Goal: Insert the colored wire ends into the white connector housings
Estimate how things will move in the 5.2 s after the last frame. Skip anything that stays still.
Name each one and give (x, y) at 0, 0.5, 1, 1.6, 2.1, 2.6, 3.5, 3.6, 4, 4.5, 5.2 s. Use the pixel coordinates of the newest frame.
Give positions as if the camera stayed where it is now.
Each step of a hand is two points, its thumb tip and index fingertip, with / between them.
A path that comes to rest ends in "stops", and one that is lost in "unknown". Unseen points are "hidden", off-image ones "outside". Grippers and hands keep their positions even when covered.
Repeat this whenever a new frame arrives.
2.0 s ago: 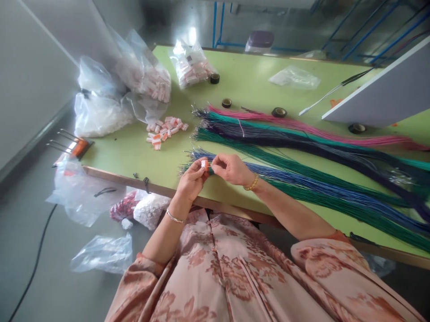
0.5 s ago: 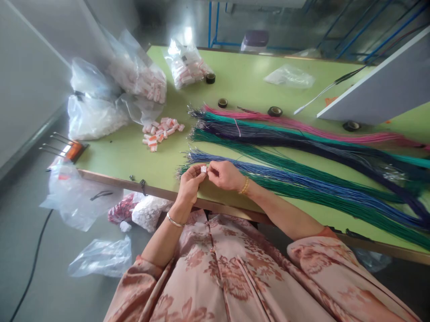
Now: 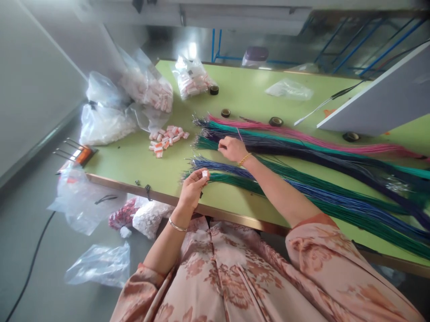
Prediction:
white connector housing: (205, 174) (205, 174) (206, 173) (204, 168) (206, 168) (209, 170) (211, 163) stops
single dark green wire: hidden (203, 147) (201, 140) (212, 165) (213, 170) (214, 172) hidden hidden hidden hidden hidden
single dark purple wire: hidden hidden hidden hidden hidden hidden (225, 141) (224, 141) (218, 158) (219, 163) (218, 163)
left hand: (208, 176)/(206, 170) (209, 176)/(207, 171) (209, 176)/(207, 170) (208, 172)/(204, 164) (209, 172)/(205, 164) (213, 171)/(208, 167) (215, 165)/(212, 159) stops
right hand: (219, 149)/(220, 151) (206, 151)/(205, 152) (203, 144)/(203, 144) (214, 169)/(215, 170) (217, 173)/(217, 175) (214, 174)/(216, 177) (225, 141)/(225, 142) (223, 142)/(223, 143) (219, 161)/(220, 162) (221, 165)/(222, 166) (221, 166)/(222, 167)

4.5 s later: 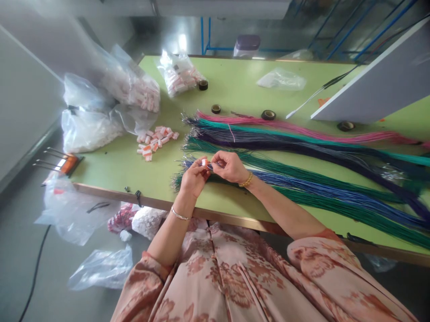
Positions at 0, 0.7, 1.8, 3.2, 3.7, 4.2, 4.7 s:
white connector housing: (204, 162) (204, 162) (207, 156) (216, 154) (216, 154) (217, 155) (219, 159)
single gray wire: hidden hidden hidden hidden hidden (235, 130) (215, 133)
left hand: (206, 167)/(204, 158) (207, 167)/(204, 159) (212, 159)/(208, 154) (217, 158)/(220, 153) (218, 158)/(220, 154) (218, 157)/(220, 154) (222, 162)/(223, 158)
right hand: (212, 167)/(214, 167) (213, 167)/(214, 168) (224, 144)/(221, 145) (236, 113)/(233, 116) (240, 135)/(238, 137) (234, 134)/(233, 135) (218, 140)/(214, 134)

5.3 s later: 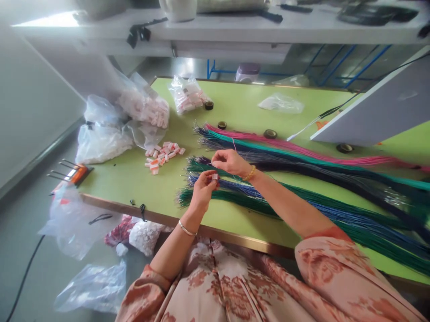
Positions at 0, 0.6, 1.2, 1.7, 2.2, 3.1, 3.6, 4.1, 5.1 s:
white connector housing: (215, 176) (217, 175) (219, 178) (220, 178) (219, 170) (225, 164) stops
single gray wire: (214, 165) (223, 177) (245, 168) (245, 167) (239, 177) (246, 169) (248, 166) stops
left hand: (220, 179)/(216, 173) (220, 175)/(217, 173) (223, 177)/(219, 175) (225, 176)/(220, 176) (224, 169)/(220, 168) (231, 163)/(227, 163) (232, 165)/(227, 167) stops
right hand: (213, 165)/(214, 165) (225, 179)/(227, 181) (223, 181)/(225, 183) (223, 181)/(225, 184) (233, 153)/(231, 154) (236, 137)/(230, 134) (226, 134)/(226, 133) (230, 126)/(230, 124) (226, 133)/(227, 134)

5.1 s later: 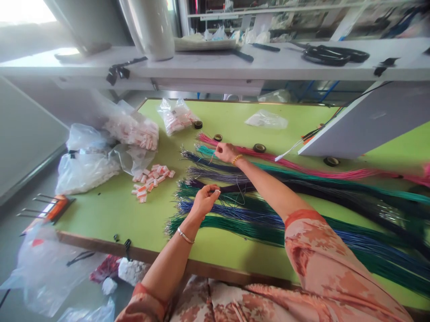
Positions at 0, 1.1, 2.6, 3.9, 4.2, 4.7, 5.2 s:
white connector housing: (217, 191) (218, 191) (215, 196) (216, 198) (216, 201) (217, 196) (215, 194)
single dark blue wire: (216, 150) (211, 155) (222, 196) (221, 199) (221, 200) hidden hidden
left hand: (222, 192)/(220, 191) (222, 192)/(220, 190) (217, 197)/(213, 193) (220, 199)/(215, 195) (222, 201)/(216, 198) (220, 194)/(216, 191) (219, 194)/(215, 191)
right hand: (217, 153)/(218, 153) (211, 158)/(211, 157) (223, 198)/(224, 200) (221, 202)/(222, 204) (219, 203)/(221, 206) (227, 159)/(225, 159) (226, 157)/(225, 157)

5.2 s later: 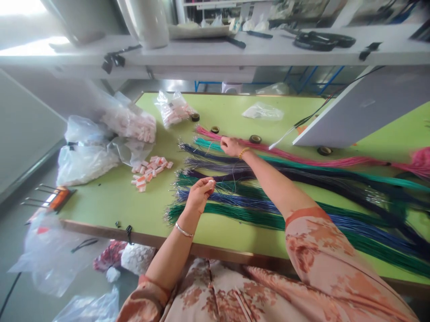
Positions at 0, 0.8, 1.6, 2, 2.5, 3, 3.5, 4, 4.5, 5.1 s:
single teal wire: hidden (239, 144) (216, 176) (243, 167) (243, 168) (243, 169) stops
single pink wire: hidden hidden hidden hidden hidden hidden hidden hidden (225, 132) (213, 128)
right hand: (223, 148)/(221, 148) (228, 141)/(230, 141) (210, 176)/(210, 176) (218, 182)/(220, 183) (218, 182)/(220, 183) (218, 185)/(220, 188) (218, 186)/(218, 188) (229, 133)/(227, 133) (225, 134)/(224, 133) (214, 130)/(212, 131)

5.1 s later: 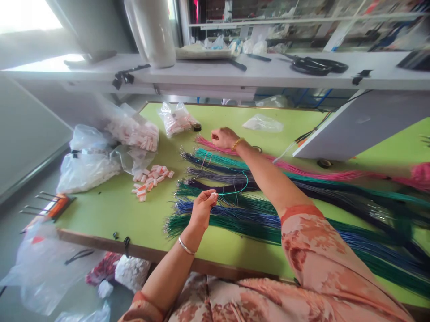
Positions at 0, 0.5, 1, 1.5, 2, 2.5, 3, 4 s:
white connector housing: (214, 194) (214, 195) (213, 193) (214, 193) (216, 194) (217, 196) (258, 179) (336, 196)
single pink wire: (215, 140) (197, 147) (248, 169) (249, 173) (249, 174) (251, 176) (248, 181) (283, 177)
left hand: (218, 194)/(215, 192) (218, 194)/(214, 192) (216, 193)/(213, 190) (217, 193)/(213, 190) (219, 195)/(214, 192) (220, 196)/(216, 194) (222, 197)/(220, 186) (222, 202)/(216, 186)
right hand: (216, 141)/(214, 142) (197, 152)/(197, 152) (219, 190)/(220, 190) (222, 195)/(223, 196) (220, 197)/(222, 198) (220, 199)/(221, 199) (257, 187)/(255, 178) (330, 195)/(341, 181)

